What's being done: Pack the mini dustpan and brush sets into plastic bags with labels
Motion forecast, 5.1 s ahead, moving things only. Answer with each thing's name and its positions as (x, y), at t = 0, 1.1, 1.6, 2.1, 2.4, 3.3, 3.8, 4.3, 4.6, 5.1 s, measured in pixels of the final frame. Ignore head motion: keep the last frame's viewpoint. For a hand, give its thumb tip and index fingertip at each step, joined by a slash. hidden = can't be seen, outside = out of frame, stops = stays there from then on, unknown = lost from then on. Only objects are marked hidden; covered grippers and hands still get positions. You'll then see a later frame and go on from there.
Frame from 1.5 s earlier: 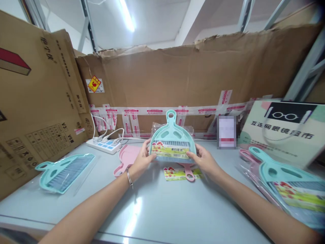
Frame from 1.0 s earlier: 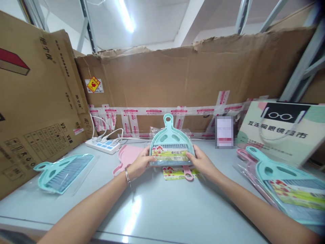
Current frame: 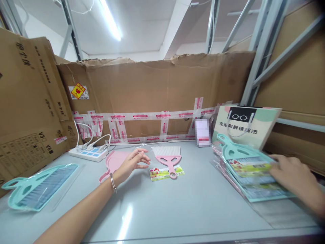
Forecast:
pink dustpan: (117, 161) (122, 158) (162, 186) (162, 165) (141, 147) (141, 147) (156, 169) (179, 200) (179, 200) (167, 201)
pink brush with white bristles: (168, 159) (168, 159) (168, 160) (168, 161) (168, 162) (174, 162) (162, 165) (174, 177) (174, 178) (164, 179)
left hand: (144, 152)/(147, 153) (125, 168)/(131, 165) (138, 178)/(141, 181) (151, 155)/(151, 152) (129, 146)/(129, 141) (130, 146)/(130, 142) (162, 160)/(161, 152) (170, 171)/(171, 172) (170, 173)/(168, 176) (164, 163)/(163, 166)
right hand: (269, 162)/(267, 155) (218, 151)/(215, 141) (168, 163)/(164, 158) (172, 148)/(168, 147) (177, 165)/(173, 164) (178, 150)/(174, 148) (169, 156)/(165, 154) (169, 158)/(166, 155) (167, 158)/(169, 160) (160, 162)/(161, 164)

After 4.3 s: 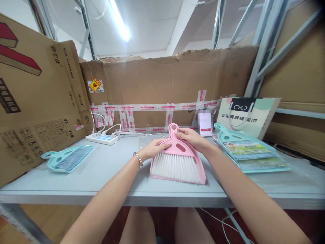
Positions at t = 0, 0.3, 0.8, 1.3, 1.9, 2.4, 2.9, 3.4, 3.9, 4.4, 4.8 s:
pink dustpan: (179, 163) (179, 164) (170, 166) (169, 167) (158, 141) (151, 134) (161, 144) (163, 143) (159, 133) (181, 124) (180, 127)
pink brush with white bristles: (176, 152) (176, 154) (168, 155) (168, 156) (158, 136) (149, 128) (160, 137) (161, 136) (155, 126) (177, 119) (176, 122)
colorful paper label: (169, 154) (169, 154) (169, 154) (169, 154) (169, 154) (170, 151) (168, 151) (167, 147) (163, 134) (189, 124) (188, 126)
left hand: (172, 144)/(173, 148) (172, 146)/(171, 151) (168, 139)/(167, 144) (167, 142)/(166, 146) (155, 131)/(157, 130) (146, 125)/(145, 126) (155, 131)/(160, 137) (163, 140)/(159, 134) (160, 135)/(155, 125) (159, 145)/(157, 142) (158, 146)/(154, 148)
right hand: (172, 134)/(170, 134) (170, 136)/(172, 139) (165, 139)/(165, 142) (165, 142)/(167, 145) (176, 132)/(177, 133) (179, 154)/(181, 149) (173, 147)/(167, 138) (171, 143)/(173, 138) (175, 132)/(183, 127) (188, 125)/(189, 123) (188, 127)/(189, 124)

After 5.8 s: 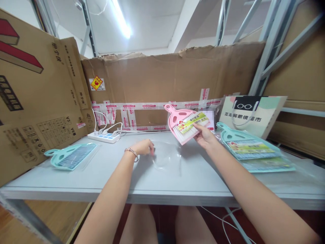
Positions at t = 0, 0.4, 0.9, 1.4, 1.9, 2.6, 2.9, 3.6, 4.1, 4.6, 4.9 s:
pink dustpan: (183, 124) (184, 124) (183, 126) (197, 124) (193, 128) (185, 134) (186, 134) (195, 142) (195, 168) (182, 161) (170, 157)
pink brush with white bristles: (179, 119) (180, 119) (178, 122) (193, 120) (189, 123) (181, 130) (181, 130) (188, 135) (186, 161) (175, 154) (168, 149)
colorful paper label: (192, 123) (192, 124) (191, 124) (207, 124) (203, 127) (194, 132) (195, 131) (204, 138) (201, 160) (188, 154) (175, 153)
clear plastic bag: (165, 153) (164, 161) (164, 149) (159, 118) (159, 147) (161, 147) (162, 146) (166, 150) (162, 145) (161, 153) (167, 142)
right hand: (193, 125)/(194, 121) (193, 125)/(194, 121) (191, 126)/(192, 122) (205, 128)/(207, 123) (203, 129)/(204, 124) (195, 133)/(195, 127) (196, 132)/(196, 127) (202, 140)/(200, 134) (202, 160)/(199, 156) (190, 154)/(190, 151) (179, 155)/(179, 149)

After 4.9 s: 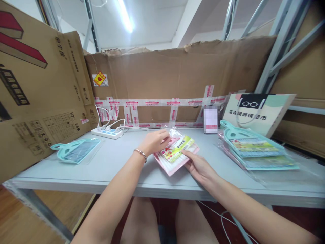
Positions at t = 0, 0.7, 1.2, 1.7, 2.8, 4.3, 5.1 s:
pink dustpan: (173, 153) (173, 145) (176, 134) (174, 135) (173, 140) (173, 124) (172, 130)
pink brush with white bristles: (170, 145) (172, 139) (173, 130) (173, 129) (172, 134) (172, 120) (171, 125)
colorful paper label: (178, 149) (177, 147) (179, 140) (174, 142) (172, 141) (172, 126) (171, 136)
clear plastic bag: (169, 138) (172, 136) (174, 129) (174, 129) (173, 135) (174, 126) (173, 132)
left hand: (169, 138)/(167, 141) (168, 135)/(167, 133) (173, 139)/(173, 132) (165, 140)/(165, 131) (166, 134)/(165, 136) (163, 133)/(162, 130) (161, 145)/(162, 138)
right hand: (182, 151)/(181, 146) (179, 150)/(181, 142) (180, 144)/(184, 138) (190, 135)/(187, 136) (178, 137)/(178, 138) (186, 132)/(187, 132) (186, 140)/(186, 133)

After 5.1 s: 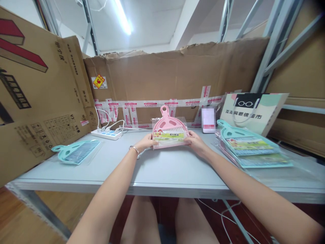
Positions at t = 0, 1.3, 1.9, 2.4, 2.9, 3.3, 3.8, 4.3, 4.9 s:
pink dustpan: (170, 130) (163, 129) (170, 131) (178, 139) (184, 133) (190, 121) (201, 118) (172, 131) (166, 136)
pink brush with white bristles: (169, 125) (159, 124) (166, 125) (173, 134) (180, 131) (185, 119) (198, 115) (170, 129) (167, 133)
colorful paper label: (169, 136) (163, 130) (172, 135) (181, 138) (188, 134) (189, 126) (194, 143) stops
clear plastic bag: (170, 132) (164, 131) (170, 133) (171, 133) (131, 130) (130, 135) (131, 130) stops
left hand: (160, 145)/(161, 138) (155, 130)/(157, 131) (163, 128)/(162, 129) (166, 133)/(168, 132) (130, 131)/(124, 125) (148, 131)/(148, 125) (175, 144)/(180, 139) (157, 124)/(158, 118) (164, 133)/(164, 125)

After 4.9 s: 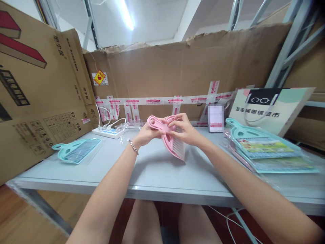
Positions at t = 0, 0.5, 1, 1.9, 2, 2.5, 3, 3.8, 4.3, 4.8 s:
teal dustpan and brush set with label: (259, 143) (259, 143) (259, 143) (259, 143) (259, 143) (253, 137) (170, 122) (168, 135) (168, 142) (182, 131)
pink dustpan: (170, 136) (138, 117) (146, 136) (141, 136) (142, 136) (144, 140) stops
pink brush with white bristles: (171, 132) (181, 118) (176, 128) (169, 141) stops
clear plastic bag: (261, 144) (261, 144) (261, 144) (261, 144) (261, 144) (256, 138) (176, 122) (168, 128) (158, 124) (132, 128)
left hand: (167, 132)/(167, 123) (142, 119)/(135, 114) (137, 141)/(140, 138) (143, 141)/(145, 139) (144, 142)/(146, 140) (143, 136)/(146, 135) (166, 131)/(166, 129) (145, 120)/(148, 132) (148, 119)/(149, 123) (122, 122)/(122, 125)
right hand: (166, 133)/(167, 129) (179, 122)/(179, 119) unknown

